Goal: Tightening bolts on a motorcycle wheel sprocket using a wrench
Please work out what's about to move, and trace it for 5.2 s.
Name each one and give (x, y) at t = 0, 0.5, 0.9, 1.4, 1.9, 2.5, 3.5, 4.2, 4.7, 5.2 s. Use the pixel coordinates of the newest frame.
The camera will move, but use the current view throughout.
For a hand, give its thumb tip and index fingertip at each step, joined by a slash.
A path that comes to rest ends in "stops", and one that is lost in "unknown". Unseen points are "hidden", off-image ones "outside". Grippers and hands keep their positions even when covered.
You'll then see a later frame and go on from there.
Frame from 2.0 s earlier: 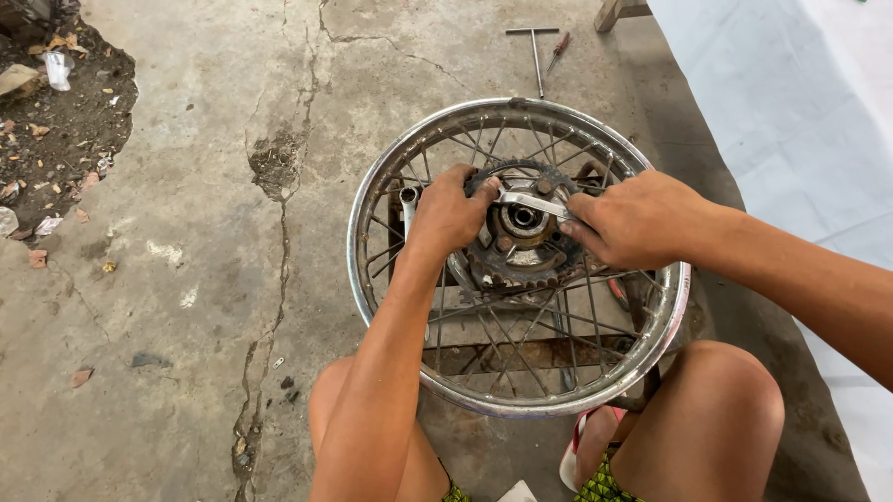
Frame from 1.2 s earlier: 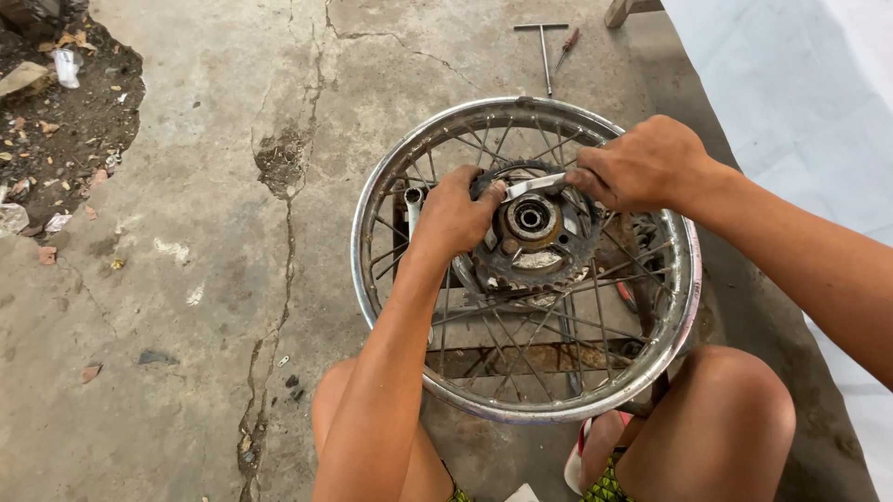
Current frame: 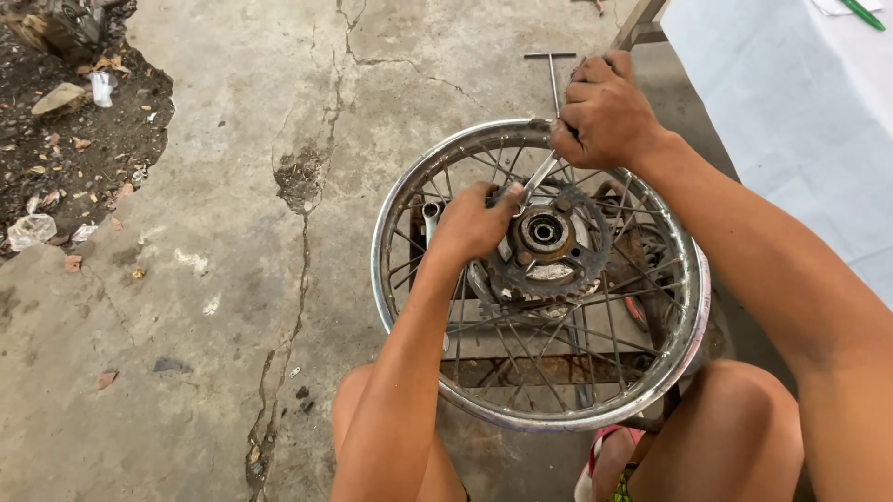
long silver ring wrench: (553, 162) (548, 162) (540, 152) (568, 196) (553, 254) (526, 272) (538, 265) (572, 243) (579, 222) (580, 198)
left hand: (521, 187)/(495, 194) (511, 186)/(486, 185) (503, 178)/(497, 181) (499, 187)/(507, 186) (522, 198)/(511, 184) (521, 203)/(506, 192) (520, 202)/(499, 188) (510, 206)/(513, 202) stops
right hand: (554, 118)/(575, 128) (544, 128)/(573, 138) (544, 113)/(569, 124) (600, 194)/(643, 259) (583, 292)/(577, 257) (527, 313)/(535, 258) (550, 327)/(530, 271) (633, 269)/(609, 262) (653, 221)/(631, 224) (651, 169)/(630, 174)

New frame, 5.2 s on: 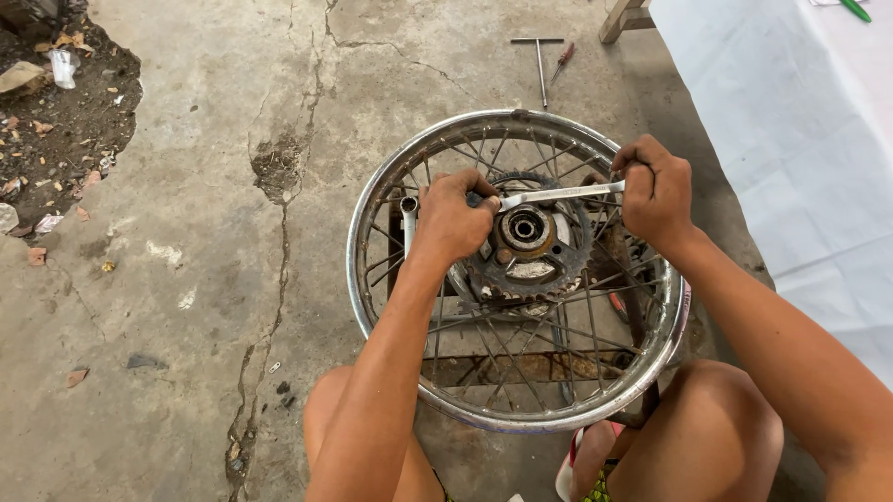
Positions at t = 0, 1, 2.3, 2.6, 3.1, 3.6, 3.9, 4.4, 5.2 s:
long silver ring wrench: (562, 192) (539, 167) (545, 158) (552, 159) (547, 160) (543, 170) (535, 258) (528, 248) (496, 257)
left hand: (491, 200)/(493, 198) (486, 203)/(484, 208) (495, 215)/(478, 202) (502, 209)/(484, 200) (499, 211)/(484, 199) (466, 192)/(472, 173) (499, 195)/(503, 192) (484, 189)/(470, 175) (498, 193)/(477, 183)
right hand: (633, 163)/(612, 168) (587, 109)/(571, 105) (585, 88)/(564, 84) (602, 85)/(585, 89) (601, 81)/(577, 116) (616, 119)/(594, 167) (563, 295)/(553, 320) (571, 293)/(554, 318) (466, 316)/(482, 321)

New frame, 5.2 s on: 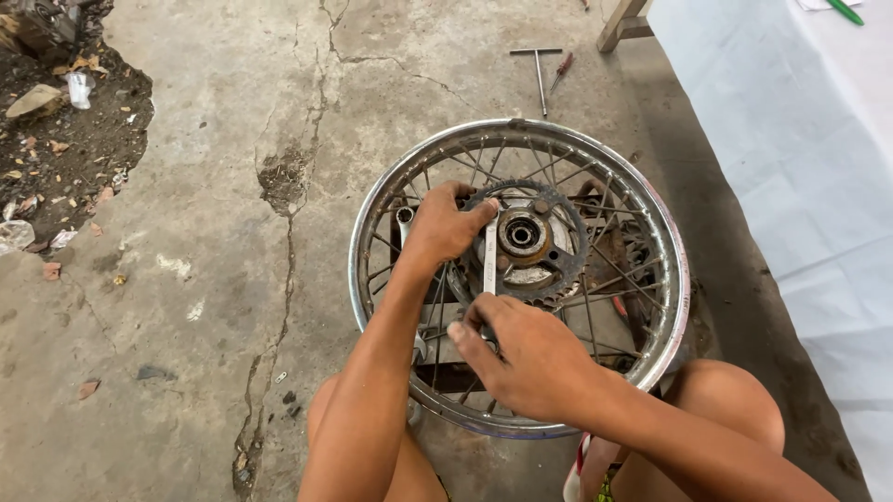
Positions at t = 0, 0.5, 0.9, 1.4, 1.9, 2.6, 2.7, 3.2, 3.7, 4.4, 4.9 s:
long silver ring wrench: (490, 271) (510, 264) (512, 266) (528, 258) (548, 248) (554, 225) (558, 222) (554, 200) (549, 188) (523, 162) (523, 159)
left hand: (493, 207)/(473, 196) (492, 206)/(471, 196) (493, 205)/(466, 183) (490, 209)/(487, 201) (489, 219)/(496, 203) (494, 227)/(493, 207) (492, 227)/(491, 207) (486, 225)/(485, 206) (483, 226)/(481, 208) (486, 225)/(476, 205) (483, 213)/(471, 215)
right hand: (459, 330)/(477, 335) (514, 339)/(521, 268) (529, 336)/(522, 278) (578, 312)/(541, 281) (604, 280)/(572, 266) (626, 236)/(599, 230) (627, 227)/(600, 218) (620, 175)/(595, 169) (608, 150)/(584, 150) (557, 97)/(535, 106) (554, 96)/(534, 98)

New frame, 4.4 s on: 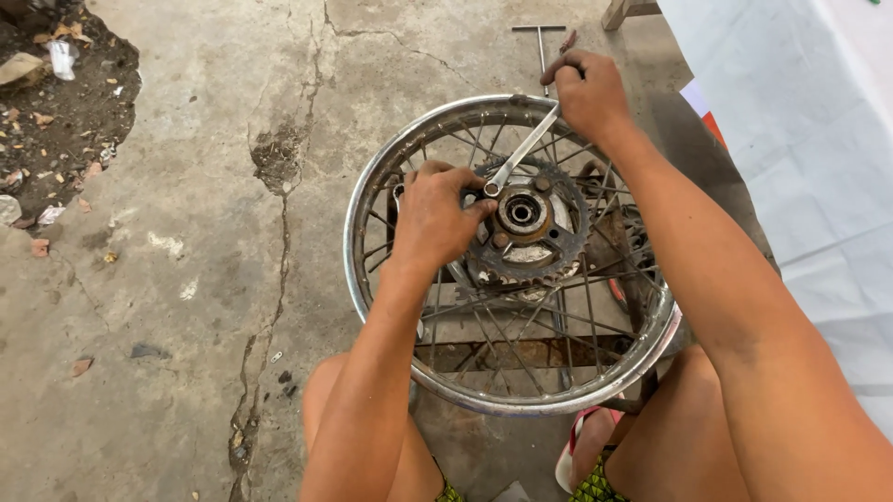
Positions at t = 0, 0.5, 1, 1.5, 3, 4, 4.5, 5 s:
long silver ring wrench: (527, 144) (528, 141) (530, 128) (540, 237) (462, 256) (519, 257) (535, 248) (554, 229)
left hand: (490, 207)/(480, 188) (486, 196)/(475, 197) (457, 185)/(460, 172) (482, 193)/(495, 175) (499, 192)/(495, 189) (490, 192)/(498, 190) stops
right hand: (564, 76)/(542, 85) (562, 75)/(541, 78) (573, 56)/(558, 67) (605, 265)/(577, 300) (407, 323)/(428, 298) (539, 322)/(528, 321) (584, 303)/(566, 315) (619, 258)/(607, 279)

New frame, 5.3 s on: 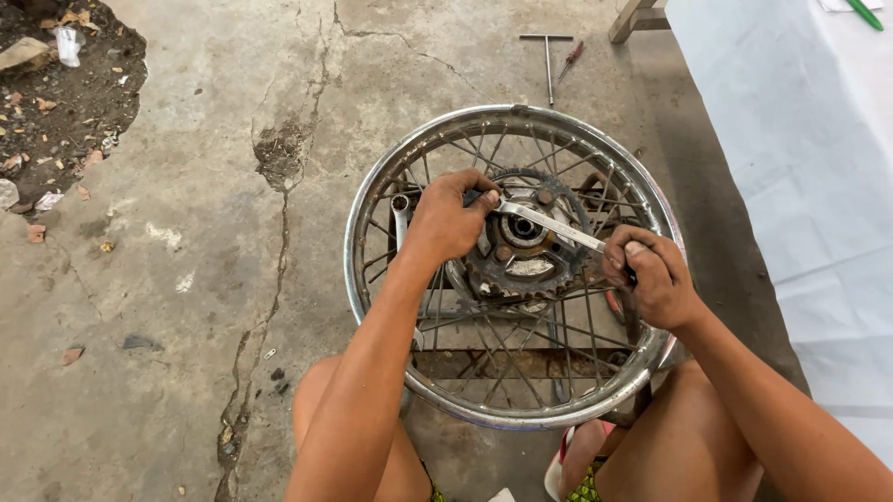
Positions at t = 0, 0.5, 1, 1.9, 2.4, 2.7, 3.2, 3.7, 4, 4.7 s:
long silver ring wrench: (561, 229) (562, 219) (566, 205) (555, 174) (543, 159) (531, 152) (514, 144) (517, 138) (515, 135) (531, 133)
left hand: (490, 194)/(496, 194) (488, 194)/(493, 194) (489, 194)/(492, 194) (489, 197)/(490, 196) (490, 201)/(486, 198) (491, 207)/(481, 204) (492, 204)/(477, 198) (481, 201)/(475, 198) (474, 208)/(476, 193) (471, 156)/(475, 173)
right hand: (623, 243)/(614, 267) (627, 222)/(610, 241) (638, 188)/(612, 190) (612, 126)/(589, 127) (582, 99)/(563, 101) (562, 87)/(542, 88) (528, 68)/(517, 98) (541, 46)/(528, 94) (528, 46)/(522, 88) (610, 86)/(593, 134)

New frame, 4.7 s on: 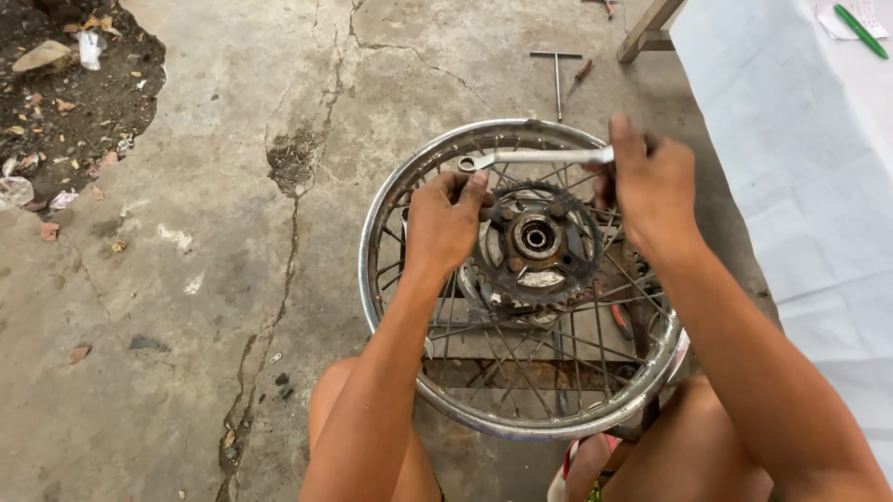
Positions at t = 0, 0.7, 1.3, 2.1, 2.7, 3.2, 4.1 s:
long silver ring wrench: (541, 156) (539, 296) (517, 289) (533, 283) (544, 280) (546, 276) (558, 265)
left hand: (484, 176)/(487, 192) (513, 223)/(515, 212) (510, 222)/(496, 206) (505, 218)/(494, 201) (506, 218)/(496, 201) (502, 217)/(490, 199) (506, 214)/(491, 186)
right hand: (619, 115)/(601, 159) (529, 346)/(544, 336) (497, 339)/(509, 331) (550, 337)/(534, 334) (572, 332)/(554, 328) (582, 327)/(565, 314) (614, 302)/(600, 283)

